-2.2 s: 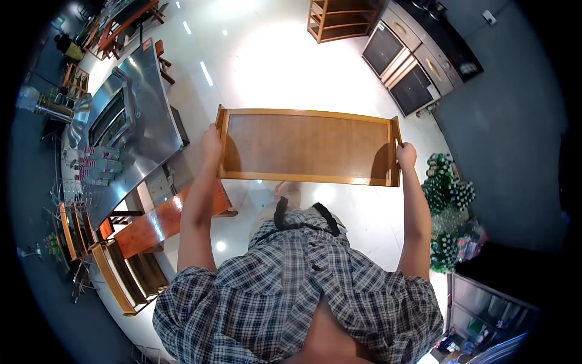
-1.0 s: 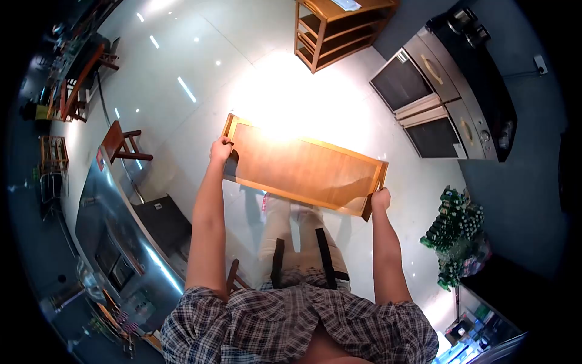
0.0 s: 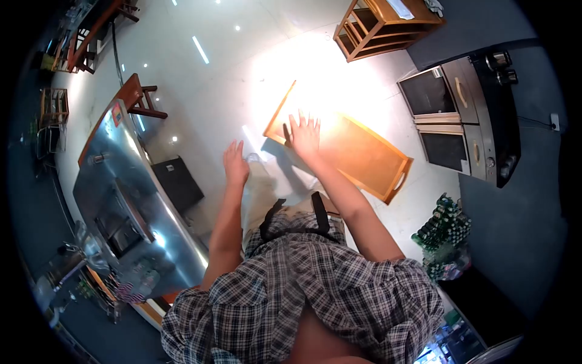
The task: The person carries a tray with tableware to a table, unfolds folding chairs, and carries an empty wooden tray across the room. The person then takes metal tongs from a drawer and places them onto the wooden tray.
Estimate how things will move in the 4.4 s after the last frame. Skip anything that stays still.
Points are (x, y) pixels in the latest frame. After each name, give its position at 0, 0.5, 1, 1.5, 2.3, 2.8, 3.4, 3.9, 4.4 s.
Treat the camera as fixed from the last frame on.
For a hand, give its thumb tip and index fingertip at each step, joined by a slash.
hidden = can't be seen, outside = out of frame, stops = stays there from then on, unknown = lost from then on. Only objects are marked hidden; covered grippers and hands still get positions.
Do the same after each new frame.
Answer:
wooden tray cart: (338, 146) (377, 152) (357, 165) (346, 154) (272, 110) (260, 132) (191, 26) (185, 22) (183, 25)
left hand: (242, 160)/(242, 143) (252, 142)/(259, 126) (270, 133)/(283, 127) (268, 124)/(281, 129) (231, 103)/(235, 104) (226, 111)/(228, 112) (183, 24)/(185, 24) (184, 14)/(186, 16) (188, 8)/(190, 10)
right hand: (295, 134)/(296, 117) (308, 134)/(319, 121) (291, 146)/(297, 136) (269, 140)/(288, 139) (229, 115)/(230, 115) (222, 125)/(224, 125) (177, 37)/(177, 38) (176, 27)/(176, 29) (178, 17)/(179, 18)

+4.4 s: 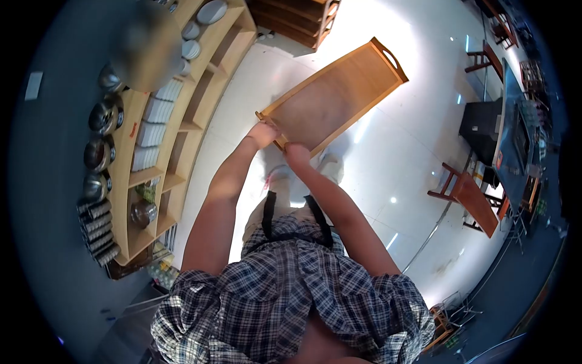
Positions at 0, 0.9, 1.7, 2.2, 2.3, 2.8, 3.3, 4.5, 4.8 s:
wooden tray cart: (333, 96) (306, 127) (284, 137) (286, 141) (289, 139) (284, 154) (253, 161) (242, 151) (237, 154)
left hand: (272, 137)/(274, 135) (244, 168)/(246, 166) (227, 171)/(224, 167) (234, 182)/(232, 179) (236, 182)/(234, 178) (233, 200)/(233, 198) (216, 215)/(216, 214) (232, 212)/(234, 210) (235, 217)/(229, 215)
right hand: (286, 152)/(288, 151) (294, 151)/(294, 147) (334, 103)/(335, 85) (345, 99)/(352, 82) (346, 96)/(357, 81) (338, 88)/(340, 91) (289, 83)/(289, 87) (287, 98)/(284, 92) (290, 113)/(284, 103)

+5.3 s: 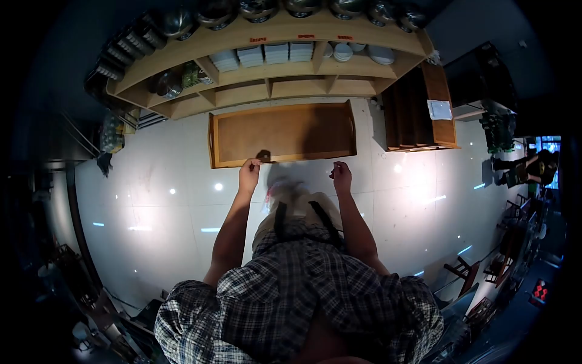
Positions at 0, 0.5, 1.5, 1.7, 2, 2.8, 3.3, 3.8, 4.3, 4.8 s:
left hand: (257, 163)/(257, 161) (304, 154)/(305, 161) (387, 127)/(389, 125) (415, 134)/(416, 132) (444, 136)/(446, 133) (469, 106)/(472, 100) (480, 126)/(480, 118) (478, 149)/(477, 141) (480, 140)/(480, 131) (480, 137)/(481, 128)
right hand: (335, 164)/(333, 164) (373, 158)/(369, 168) (414, 175)/(411, 176) (428, 177)/(428, 177) (453, 167)/(453, 165) (480, 126)/(482, 120) (477, 118)/(477, 110) (471, 115)/(470, 105) (476, 125)/(475, 116) (480, 120)/(481, 112)

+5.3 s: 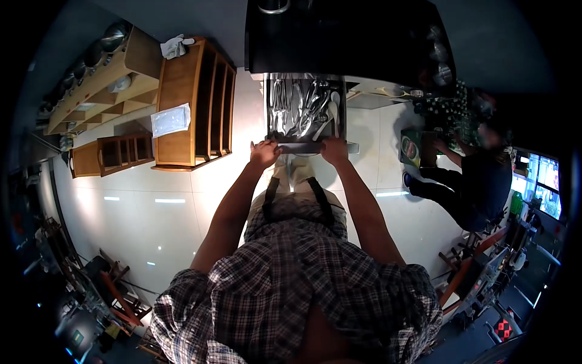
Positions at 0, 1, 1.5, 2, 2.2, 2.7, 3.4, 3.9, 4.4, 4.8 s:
metal tongs: hidden hidden hidden (284, 127) (284, 126) (282, 135) (282, 136) (278, 135) (257, 132) (247, 134)
left hand: (281, 151)/(276, 144) (279, 163)/(279, 145) (283, 165)/(282, 147) (284, 151)/(277, 137) (290, 148)/(282, 131) (287, 151)/(278, 129) (277, 152)/(281, 136) (262, 158)/(264, 140) (251, 176)/(253, 155) (245, 176)/(244, 157)
right hand: (323, 146)/(325, 144) (297, 125)/(300, 118) (303, 129)/(304, 128) (299, 130)/(298, 121) (297, 132)/(295, 125) (290, 144)/(286, 135) (291, 133)/(282, 125) (291, 135)/(285, 124) (297, 127)/(294, 120) (298, 127)/(297, 125)

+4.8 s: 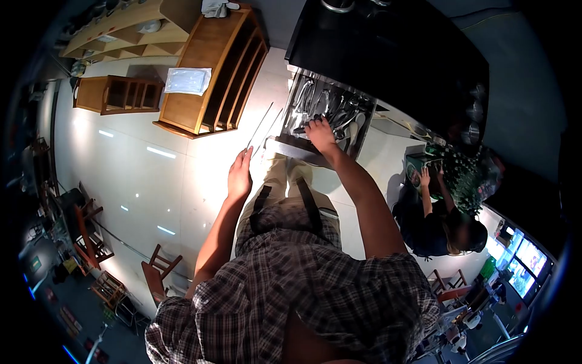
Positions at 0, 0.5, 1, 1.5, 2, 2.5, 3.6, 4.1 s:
metal tongs: (260, 126) (274, 120) (284, 123) (286, 141) (285, 140) (282, 146) (283, 135) (283, 134)
metal tongs: hidden (300, 144) (289, 151) (288, 150) (289, 148) (284, 152) (284, 142) (284, 142)
left hand: (244, 168)/(250, 148) (257, 161)/(265, 142) (272, 153)/(281, 133) (282, 157)/(280, 133) (281, 152)/(276, 140) (275, 157)/(276, 144) (278, 145)/(280, 133) (275, 140)/(276, 126)
right hand: (312, 133)/(311, 130) (308, 143)/(306, 140) (305, 148)/(295, 141) (303, 143)/(293, 138) (297, 152)/(292, 135) (300, 157)/(293, 140) (299, 154)/(296, 140) (298, 157)/(293, 145)

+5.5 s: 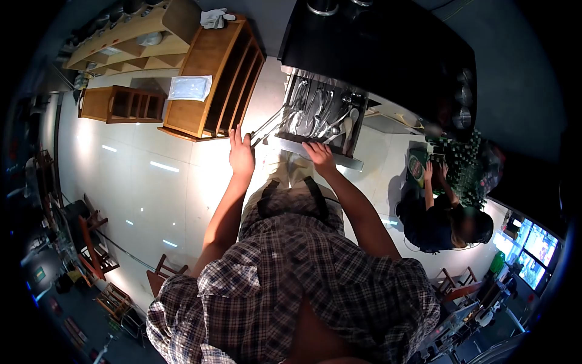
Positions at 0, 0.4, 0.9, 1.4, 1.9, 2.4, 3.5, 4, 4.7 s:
metal utensil drawer: (321, 121) (325, 108) (330, 104) (331, 98) (322, 94) (311, 108) (311, 108) hidden hidden
metal tongs: (268, 122) (260, 123) (265, 127) (260, 128) (255, 130) (247, 134) (280, 149) (252, 115) (270, 110)
metal tongs: (272, 130) (266, 130) (269, 134) (265, 135) (260, 136) (255, 140) (284, 156) (259, 123) (277, 114)
left hand: (247, 144)/(247, 135) (240, 150)/(240, 139) (247, 156)/(247, 145) unknown
right hand: (314, 155)/(306, 143) (323, 119)/(325, 108) (320, 127)/(317, 114) (321, 121)/(321, 107) (322, 114)/(321, 99) (256, 161)/(243, 149) (289, 157)/(280, 144) (269, 140)/(271, 121) (273, 130)/(272, 125)

